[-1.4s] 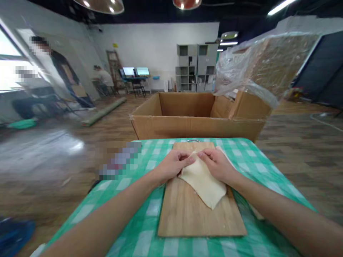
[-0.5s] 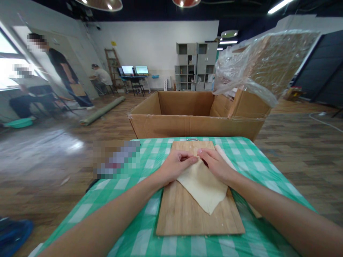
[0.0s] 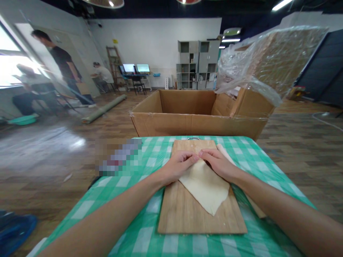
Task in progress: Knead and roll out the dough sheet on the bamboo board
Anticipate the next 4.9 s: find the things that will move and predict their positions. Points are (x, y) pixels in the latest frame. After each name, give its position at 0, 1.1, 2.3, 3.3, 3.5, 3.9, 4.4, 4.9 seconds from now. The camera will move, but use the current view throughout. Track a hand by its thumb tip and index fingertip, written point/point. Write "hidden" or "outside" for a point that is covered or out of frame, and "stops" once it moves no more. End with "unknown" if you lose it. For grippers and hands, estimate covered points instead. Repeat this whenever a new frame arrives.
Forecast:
pale dough sheet: (205, 184) (203, 179) (205, 179) (204, 179) (204, 182) (205, 181) (205, 181) (204, 171)
left hand: (202, 158)/(202, 166) (198, 153)/(197, 156) (199, 155)/(197, 161) (200, 157)/(197, 164) (200, 159)/(198, 165) (199, 157)/(199, 163) (201, 156)/(199, 163) (198, 154)/(198, 156)
right hand: (196, 154)/(201, 164) (196, 155)/(201, 164) (198, 150)/(197, 157) (197, 153)/(200, 160) (197, 153)/(199, 159) (197, 152)/(201, 159) (199, 149)/(204, 160) (202, 147)/(204, 155)

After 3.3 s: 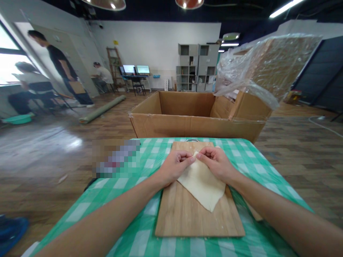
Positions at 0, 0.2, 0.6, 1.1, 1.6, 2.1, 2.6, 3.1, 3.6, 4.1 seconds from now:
pale dough sheet: (203, 181) (203, 184) (204, 184) (204, 183) (203, 173) (204, 177) (206, 173) (204, 167) (198, 169) (197, 162)
left hand: (199, 159)/(195, 166) (199, 161)/(197, 167) (198, 159)/(197, 166) (200, 158)/(198, 165) (197, 156)/(197, 158) (198, 159)/(199, 163) (198, 157)/(198, 164) (193, 152)/(193, 155) (189, 148)/(189, 151) (191, 149)/(194, 151)
right hand: (196, 155)/(199, 162) (196, 155)/(198, 161) (196, 154)/(199, 161) (198, 151)/(203, 162) (201, 149)/(203, 157) (200, 150)/(203, 161) (200, 150)/(200, 154) (205, 144)/(205, 149) (198, 153)/(199, 156) (203, 146)/(202, 147)

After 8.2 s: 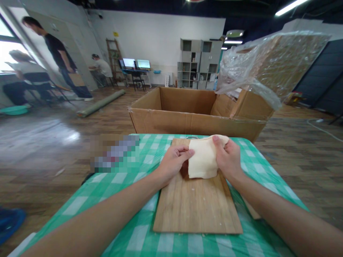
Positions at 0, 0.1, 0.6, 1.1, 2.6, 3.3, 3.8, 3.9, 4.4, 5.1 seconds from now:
pale dough sheet: (204, 158) (204, 156) (202, 157) (197, 160) (198, 165) (204, 160) (204, 159) (204, 159) (201, 162) (198, 164)
left hand: (197, 152)/(196, 153) (195, 150)/(195, 153) (199, 150)/(201, 153) (195, 147)/(196, 144) (191, 144)/(193, 146) (195, 149)/(198, 152) (194, 148)/(196, 152) (194, 148)/(196, 151) (199, 152)/(201, 148) (192, 148)/(192, 155)
right hand: (214, 137)/(211, 142) (215, 136)/(212, 140) (211, 138)/(208, 144) (203, 144)/(200, 145) (201, 145)/(196, 147) (208, 141)/(205, 148) (209, 140)/(205, 148) (207, 142)/(203, 148) (199, 148)/(197, 147) (195, 157)/(191, 149)

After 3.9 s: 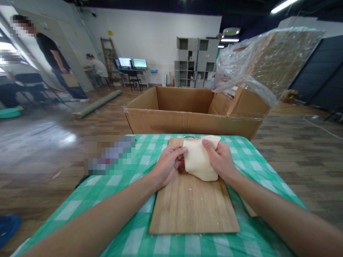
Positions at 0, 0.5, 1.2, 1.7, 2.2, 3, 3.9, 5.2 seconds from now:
pale dough sheet: (200, 158) (198, 161) (195, 164) (193, 163) (193, 167) (194, 162) (193, 162) (198, 159)
right hand: (204, 141)/(200, 148) (196, 148)/(194, 146) (191, 156)/(188, 148) (190, 154)/(188, 149) (194, 147)/(196, 162) (202, 140)/(195, 151) (202, 139)/(194, 150) (207, 138)/(203, 149)

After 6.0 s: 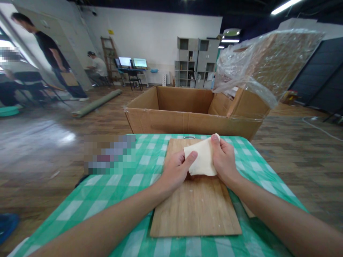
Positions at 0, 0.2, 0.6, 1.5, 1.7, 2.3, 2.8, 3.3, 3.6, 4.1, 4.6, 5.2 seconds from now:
pale dough sheet: (202, 157) (202, 156) (193, 163) (192, 162) (194, 162) (195, 164) (192, 163) (196, 159) (196, 162) (196, 158) (196, 161) (194, 161)
left hand: (198, 152)/(200, 157) (196, 152)/(198, 156) (190, 147)/(192, 146) (186, 145)/(188, 152) (186, 145)/(188, 153) (190, 147)/(192, 149) (188, 147)/(188, 146) (192, 147)/(194, 152) (188, 146)/(190, 154) (187, 145)/(189, 155) (191, 145)/(194, 158) (193, 148)/(194, 150)
right hand: (213, 136)/(212, 150) (216, 135)/(213, 148) (192, 153)/(193, 154) (200, 143)/(192, 155) (203, 141)/(196, 154) (203, 140)/(194, 149) (192, 151)/(187, 151) (191, 151)/(191, 145) (189, 154)/(189, 149) (192, 150)/(193, 149) (191, 148)/(190, 152) (195, 144)/(192, 153)

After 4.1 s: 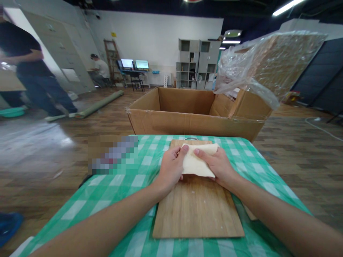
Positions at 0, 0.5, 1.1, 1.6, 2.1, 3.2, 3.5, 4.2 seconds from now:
left hand: (189, 146)/(191, 156) (193, 146)/(196, 159) (195, 149)/(196, 151) (198, 153)/(198, 152) (193, 148)/(193, 150) (203, 162)/(198, 150) (200, 154)/(199, 152) (191, 147)/(191, 154)
right hand: (194, 151)/(194, 150) (193, 149)/(192, 152) (197, 145)/(194, 154) (209, 140)/(201, 155) (202, 144)/(200, 162) (196, 148)/(195, 157) (203, 143)/(198, 157) (190, 170)/(191, 173)

